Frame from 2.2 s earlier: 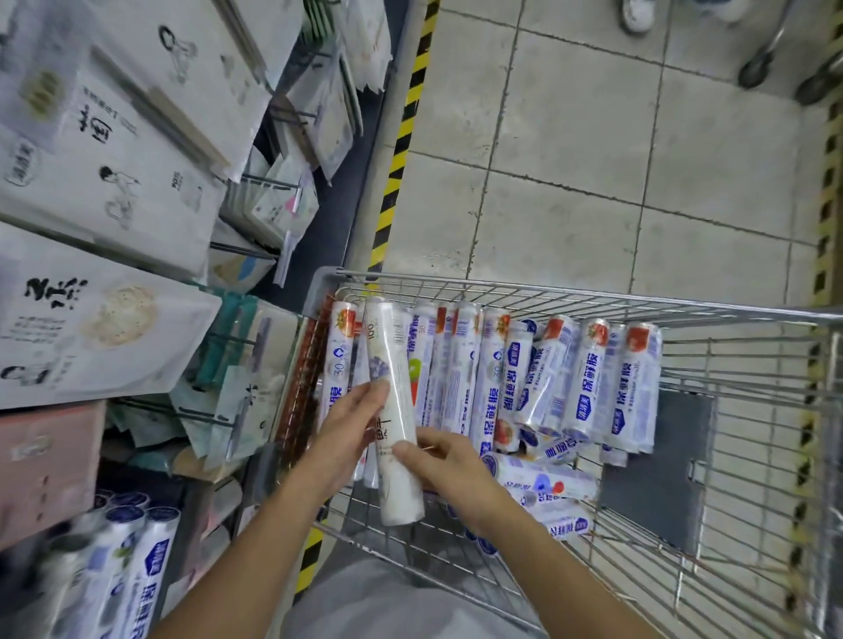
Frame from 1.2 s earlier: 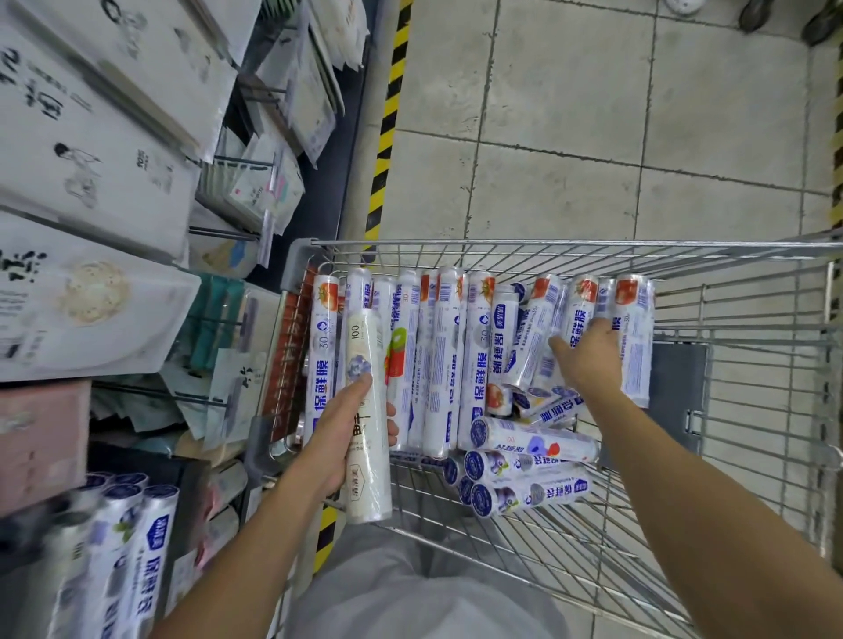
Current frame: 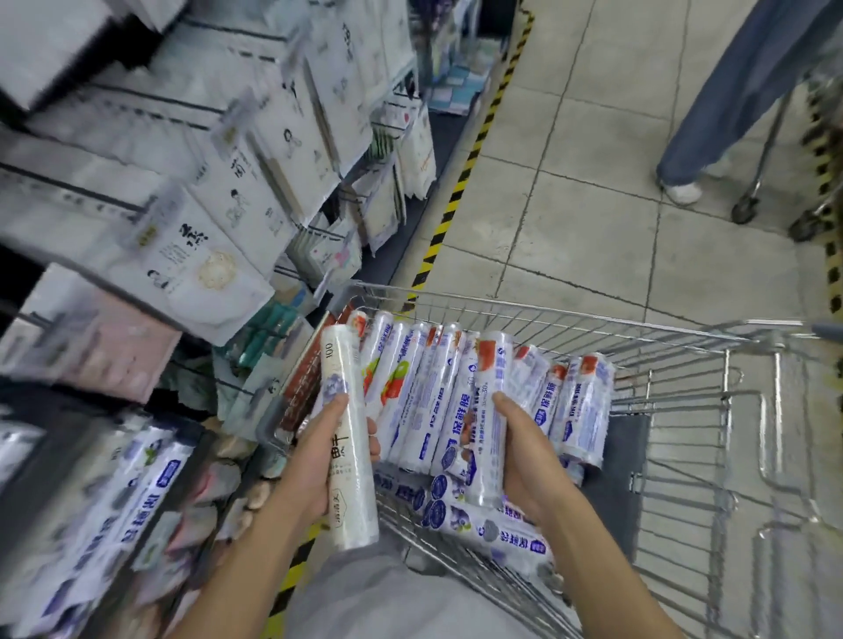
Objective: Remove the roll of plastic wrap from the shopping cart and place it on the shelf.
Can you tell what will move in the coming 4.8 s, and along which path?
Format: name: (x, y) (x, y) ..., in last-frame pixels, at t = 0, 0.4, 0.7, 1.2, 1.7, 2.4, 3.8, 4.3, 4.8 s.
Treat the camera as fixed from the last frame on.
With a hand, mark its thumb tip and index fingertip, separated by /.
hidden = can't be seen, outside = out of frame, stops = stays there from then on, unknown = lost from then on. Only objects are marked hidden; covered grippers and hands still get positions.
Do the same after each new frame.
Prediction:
cream roll with blue flower print: (348, 436) (281, 528) outside outside hidden hidden hidden hidden hidden
white and blue plastic wrap roll: (489, 419) (409, 436) (266, 518) outside hidden hidden outside outside outside
left hand: (354, 394)/(373, 417) (265, 481)/(305, 489) outside/(164, 625) unknown
right hand: (493, 395)/(473, 398) (402, 407)/(382, 418) (247, 493)/(242, 496) outside unknown

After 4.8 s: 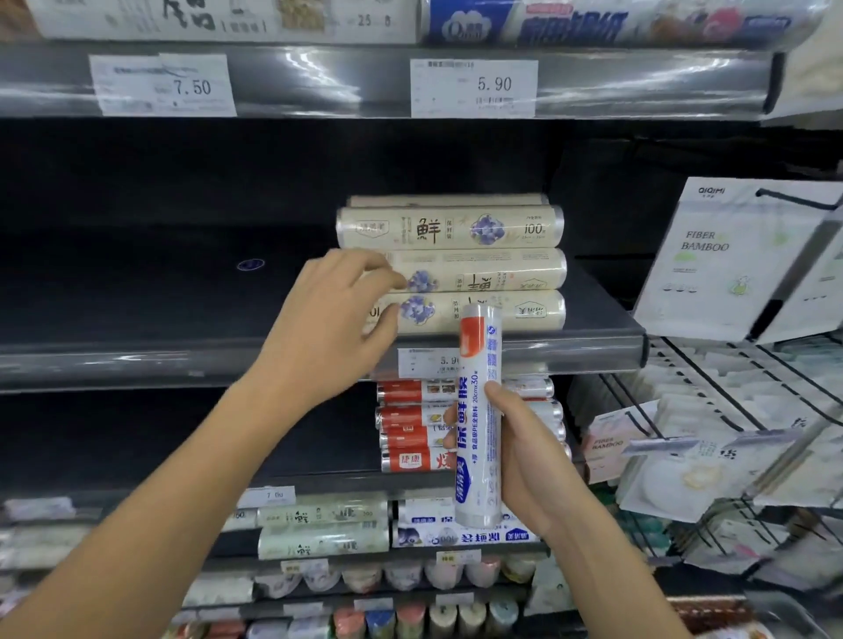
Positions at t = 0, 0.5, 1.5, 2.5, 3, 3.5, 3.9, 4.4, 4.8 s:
white and blue plastic wrap roll: (479, 415) (361, 534) outside outside outside outside outside outside hidden
left hand: (391, 307)/(398, 283) (241, 585)/(244, 578) outside outside outside outside outside outside outside
right hand: (482, 388)/(452, 390) (343, 513)/(334, 513) outside outside outside outside outside outside outside

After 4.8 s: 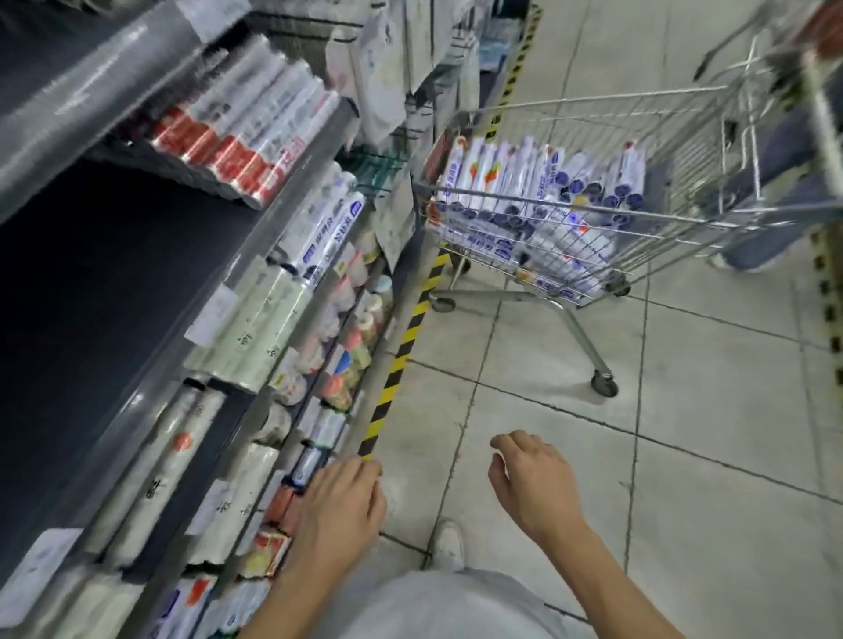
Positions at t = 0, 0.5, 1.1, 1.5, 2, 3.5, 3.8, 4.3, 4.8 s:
white and blue plastic wrap roll: hidden hidden (571, 170) (571, 170) (573, 167) (502, 156) (504, 150) (489, 162) (457, 245)
white and blue plastic wrap roll: hidden (627, 169) (627, 169) (627, 169) (627, 169) (597, 151) (581, 143) (558, 134) (491, 163)
left hand: (373, 487)/(375, 490) (402, 320)/(401, 328) (497, 152)/(499, 151) (510, 162)/(512, 158) (518, 154)/(519, 155) (518, 128)/(514, 142) (520, 117)/(518, 137) (497, 123)/(501, 144) (454, 198)/(451, 227)
right hand: (501, 469)/(499, 459) (504, 293)/(506, 293) (550, 212)/(550, 207) (579, 145)/(580, 152) (559, 164)/(575, 169) (589, 152)/(596, 158) (578, 148)/(572, 150) (549, 119)/(540, 147) (476, 163)/(464, 181)

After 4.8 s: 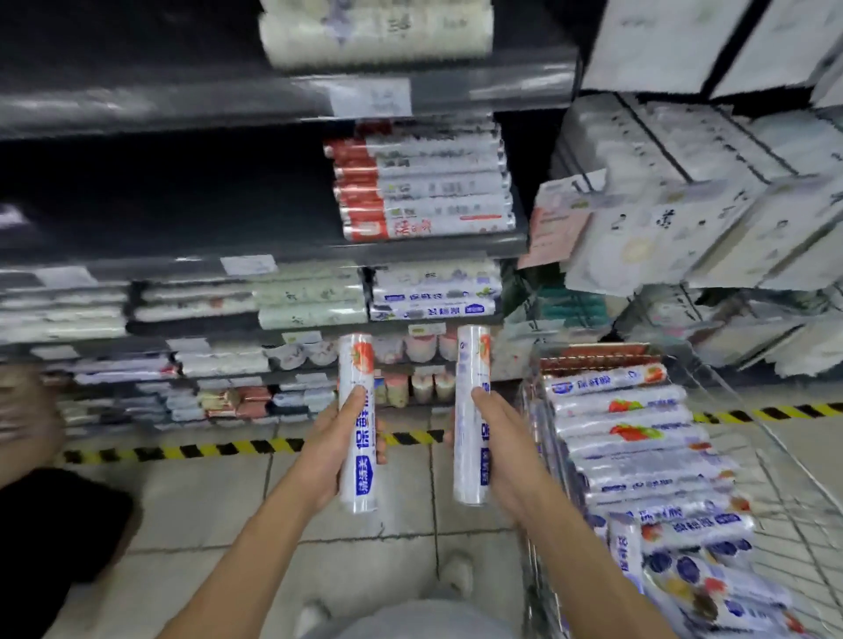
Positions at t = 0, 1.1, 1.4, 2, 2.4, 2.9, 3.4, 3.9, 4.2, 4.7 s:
white and blue plastic wrap roll: (357, 423) outside outside outside outside outside outside outside outside outside
white and blue plastic wrap roll: (473, 414) outside outside outside outside outside outside stops
left hand: (367, 390)/(378, 407) outside outside outside outside outside outside outside outside outside
right hand: (471, 397)/(462, 395) outside outside outside outside outside outside outside outside outside

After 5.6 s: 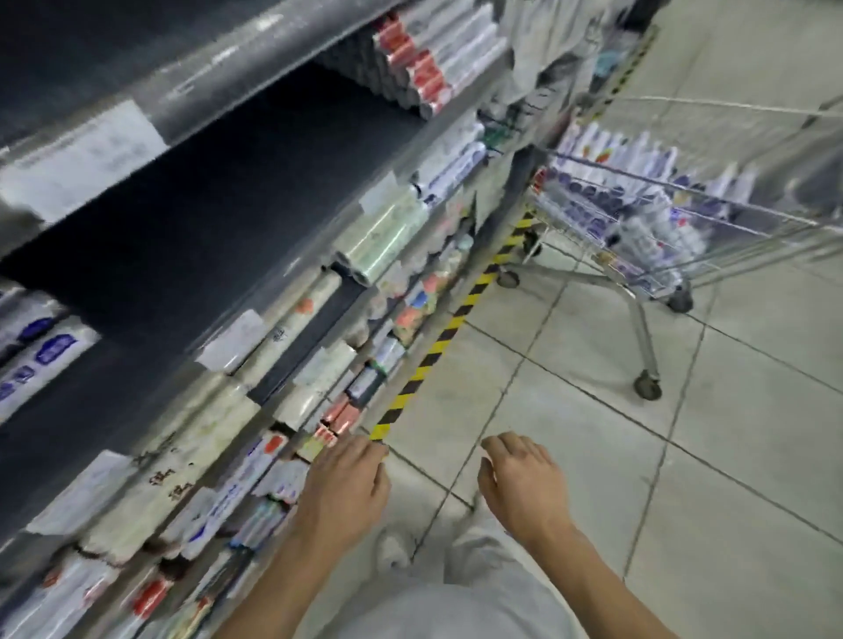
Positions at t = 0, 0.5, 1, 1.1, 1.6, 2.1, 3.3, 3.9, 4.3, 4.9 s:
white and blue plastic wrap roll: hidden hidden hidden hidden (663, 171) (663, 171) (666, 149) (629, 155) (617, 151) (630, 124)
white and blue plastic wrap roll: hidden hidden hidden hidden hidden hidden hidden (663, 170) (662, 166) (685, 117)
left hand: (375, 468)/(380, 464) (534, 431)/(531, 432) (580, 346)/(575, 351) (583, 316)/(578, 322) (638, 172)/(632, 177) (659, 144)/(653, 154) (663, 130)/(662, 143) (645, 126)/(633, 145) (629, 123)/(623, 140) (651, 92)/(644, 111)
right hand: (491, 476)/(491, 464) (622, 475)/(622, 462) (655, 323)/(658, 323) (655, 299)/(657, 299) (684, 229)/(680, 232) (703, 181)/(704, 177) (678, 131)/(675, 139) (661, 163)/(665, 174) (656, 161)/(667, 168) (687, 106)/(682, 117)

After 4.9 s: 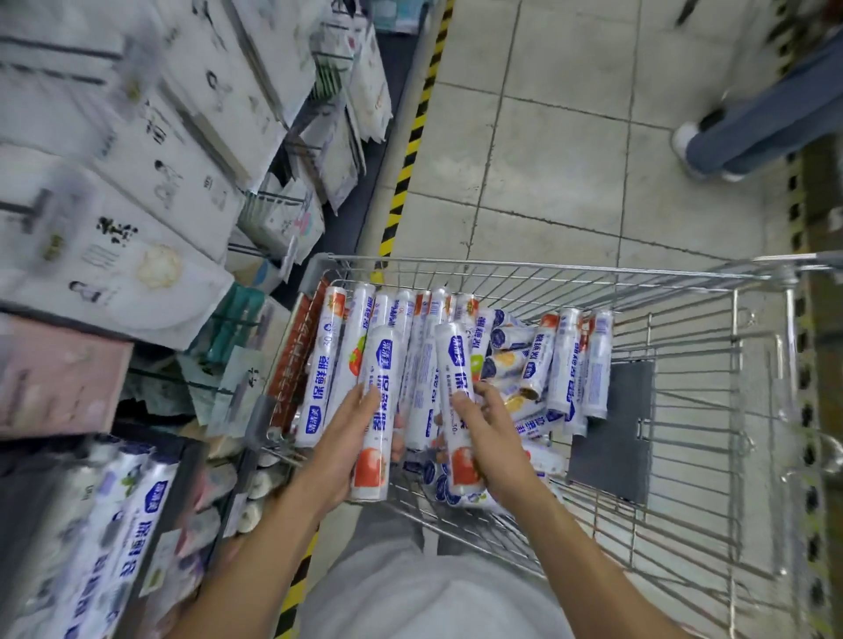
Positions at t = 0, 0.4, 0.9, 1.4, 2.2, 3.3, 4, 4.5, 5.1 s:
white and blue plastic wrap roll: (377, 414) (379, 510) outside outside outside hidden hidden hidden hidden
white and blue plastic wrap roll: (458, 408) (479, 475) outside outside hidden hidden hidden hidden hidden
left hand: (381, 390)/(392, 388) (376, 501)/(387, 491) outside outside unknown
right hand: (455, 395)/(459, 385) (474, 450)/(465, 434) outside outside unknown

